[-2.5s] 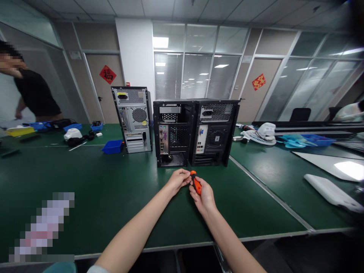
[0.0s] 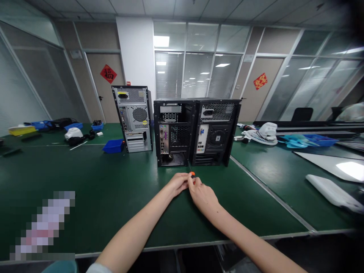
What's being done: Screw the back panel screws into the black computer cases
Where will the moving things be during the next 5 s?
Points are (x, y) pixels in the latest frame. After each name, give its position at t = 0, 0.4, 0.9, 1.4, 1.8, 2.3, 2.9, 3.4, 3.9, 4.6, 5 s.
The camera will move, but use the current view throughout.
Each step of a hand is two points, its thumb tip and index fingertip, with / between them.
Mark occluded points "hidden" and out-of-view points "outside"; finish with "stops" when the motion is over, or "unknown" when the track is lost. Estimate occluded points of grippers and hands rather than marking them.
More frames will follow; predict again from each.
orange and black screwdriver: (193, 175) (193, 175) (193, 175) (192, 177) (193, 178) (193, 179) (193, 179) (199, 179) (211, 189) (222, 208) (222, 209)
left hand: (192, 174)/(194, 175) (193, 174)/(194, 175) (193, 173)/(193, 176) (194, 172)/(191, 176) (194, 172)/(191, 176) (194, 172)/(190, 176) (194, 173)/(190, 176) (191, 175)/(189, 178) (184, 196)/(180, 191) (189, 173)/(185, 171) (187, 169)/(188, 166)
right hand: (195, 185)/(189, 178) (195, 187)/(192, 179) (193, 186)/(193, 180) (191, 184)/(193, 179) (191, 184)/(193, 180) (191, 184)/(193, 181) (191, 184)/(194, 182) (199, 185)/(202, 184) (211, 195)/(214, 190) (220, 216)/(226, 209) (221, 217)/(226, 209)

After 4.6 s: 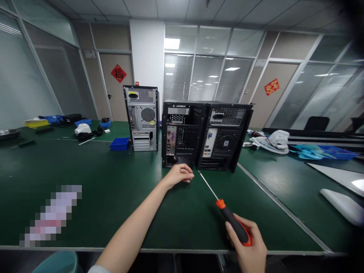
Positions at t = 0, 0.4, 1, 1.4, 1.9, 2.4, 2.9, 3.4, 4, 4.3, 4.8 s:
orange and black screwdriver: (229, 216) (229, 217) (226, 216) (222, 215) (223, 214) (229, 214) (227, 209) (226, 206) (228, 205) (229, 206) (241, 202)
black computer case with empty power supply bay: (181, 136) (181, 136) (181, 136) (181, 136) (181, 136) (181, 135) (179, 131) (177, 127) stops
left hand: (195, 176)/(191, 174) (195, 172)/(195, 169) (195, 172)/(196, 171) (192, 175)/(194, 176) (187, 164)/(191, 146) (191, 161)/(194, 143) (189, 155)/(190, 138) (186, 148)/(186, 132) (184, 142)/(182, 130) (187, 138)/(185, 131) (213, 131)/(207, 115)
right hand: (227, 224)/(233, 217) (228, 225)/(233, 217) (225, 225)/(230, 217) (223, 225)/(227, 217) (224, 223)/(227, 216) (230, 222)/(234, 216) (228, 216)/(231, 211) (228, 213)/(229, 208) (229, 213)/(232, 207) (230, 213)/(232, 207) (240, 209)/(245, 205)

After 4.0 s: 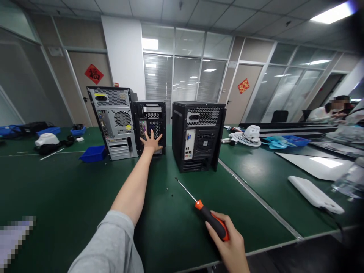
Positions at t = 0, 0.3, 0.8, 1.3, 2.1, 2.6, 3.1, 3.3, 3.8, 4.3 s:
orange and black screwdriver: (207, 215) (208, 216) (220, 210) (225, 160) (220, 141) (243, 129) (227, 142) (224, 142) (222, 142) (220, 142)
left hand: (163, 147)/(161, 134) (166, 142)/(164, 135) (188, 134)/(182, 117) (187, 140)/(181, 122) (186, 140)/(183, 124) (199, 145)/(192, 126) (192, 161)/(196, 144) (189, 159)/(199, 146) (186, 156)/(203, 148) (188, 156)/(204, 148)
right hand: (209, 224)/(211, 216) (209, 225)/(212, 217) (219, 219)/(225, 211) (224, 169)/(229, 161) (219, 149)/(225, 139) (238, 133)/(243, 132) (226, 143)/(229, 145) (223, 144)/(225, 145) (221, 144)/(223, 146) (219, 144)/(220, 145)

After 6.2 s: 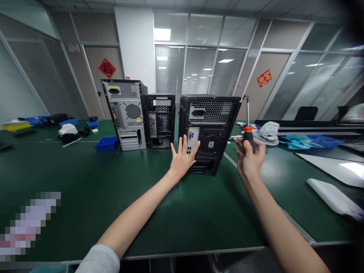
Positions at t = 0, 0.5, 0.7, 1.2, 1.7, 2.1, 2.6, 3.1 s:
orange and black screwdriver: (249, 136) (242, 137) (239, 137) (221, 140) (218, 140) (213, 133) (196, 126) (200, 128)
left hand: (195, 162)/(200, 142) (192, 163)/(198, 143) (192, 162)/(197, 142) (192, 162)/(190, 139) stops

